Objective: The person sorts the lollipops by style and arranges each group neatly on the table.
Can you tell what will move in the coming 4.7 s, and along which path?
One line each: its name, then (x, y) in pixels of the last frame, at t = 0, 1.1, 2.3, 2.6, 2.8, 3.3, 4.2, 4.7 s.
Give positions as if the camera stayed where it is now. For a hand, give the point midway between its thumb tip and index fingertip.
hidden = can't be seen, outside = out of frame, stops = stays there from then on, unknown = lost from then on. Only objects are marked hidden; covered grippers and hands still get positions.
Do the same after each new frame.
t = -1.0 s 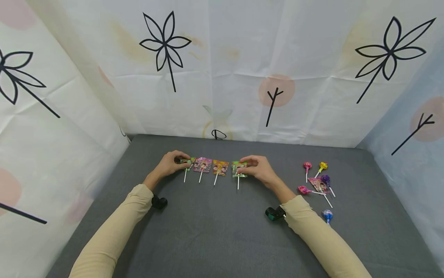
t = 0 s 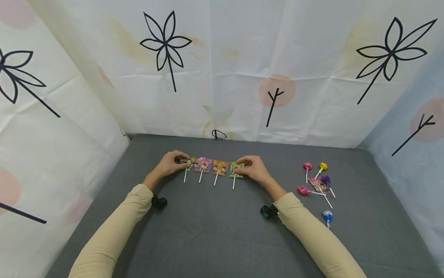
right hand: (235, 168) (234, 169) (255, 158) (268, 156) (281, 156) (309, 160) (323, 177) (320, 180)

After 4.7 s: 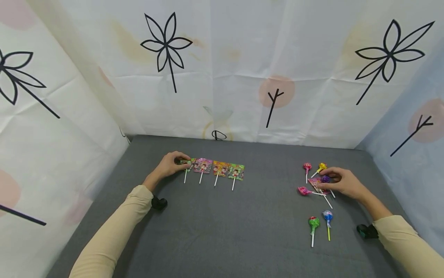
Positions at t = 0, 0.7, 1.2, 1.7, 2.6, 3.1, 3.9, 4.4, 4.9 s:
pink flat-packet lollipop: (318, 185) (318, 185) (319, 184) (319, 183) (322, 182) (324, 181) (329, 171) (317, 171) (296, 171)
right hand: (320, 180) (318, 184) (317, 184) (317, 184) (319, 181) (323, 177) (327, 163) (316, 164) (293, 169)

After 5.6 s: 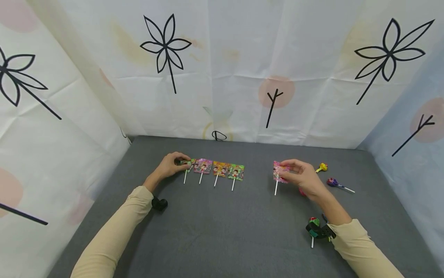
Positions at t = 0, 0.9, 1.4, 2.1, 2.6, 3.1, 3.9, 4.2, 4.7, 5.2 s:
pink flat-packet lollipop: (280, 172) (262, 173) (254, 173) (251, 175) stops
right hand: (279, 170) (262, 172) (253, 171) (250, 173) (250, 172) (250, 172) (282, 165) (292, 170) (303, 181) (306, 186)

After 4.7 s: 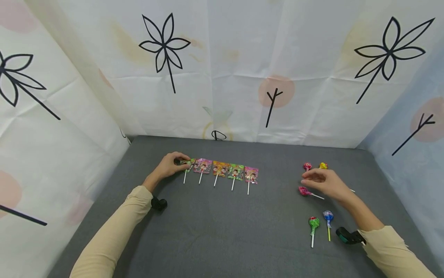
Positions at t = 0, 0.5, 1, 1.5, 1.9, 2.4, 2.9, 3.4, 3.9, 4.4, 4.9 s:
pink round lollipop: (304, 191) (304, 191) (302, 189) (302, 189) (296, 185) (279, 177) (262, 176) (231, 183) (196, 195) (184, 199) (182, 201)
right hand: (303, 180) (306, 186) (303, 191) (301, 191) (295, 186) (276, 179) (257, 178) (227, 185) (193, 197) (181, 201) (179, 201)

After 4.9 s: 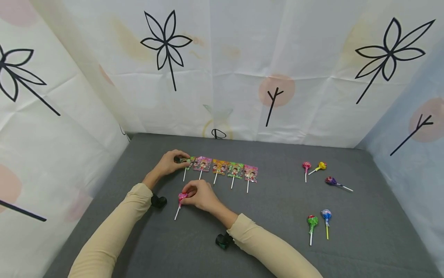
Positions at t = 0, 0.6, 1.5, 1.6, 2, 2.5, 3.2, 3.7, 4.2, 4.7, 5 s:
blue round lollipop with yellow stick: (326, 215) (326, 215) (326, 215) (326, 215) (326, 215) (326, 215) (326, 215) (326, 215) (326, 213) (323, 202) (311, 195)
left hand: (187, 162) (188, 162) (181, 162) (177, 165) (170, 185) (179, 191) (183, 198) stops
right hand: (179, 198) (179, 199) (201, 188) (209, 187) (246, 185) (291, 187) (316, 195) (323, 208) (323, 212) (320, 200) (308, 194)

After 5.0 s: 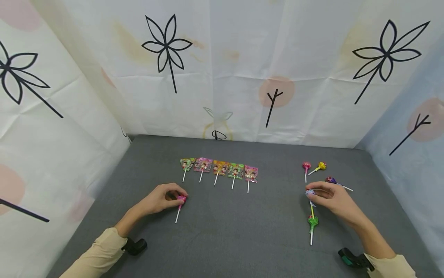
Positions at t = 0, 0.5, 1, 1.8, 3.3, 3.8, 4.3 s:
blue round lollipop with yellow stick: (310, 194) (289, 186) (264, 189) (240, 194) (198, 204) (195, 201) (194, 201)
right hand: (307, 194) (287, 186) (262, 191) (237, 196) (196, 205) (192, 203) (192, 203)

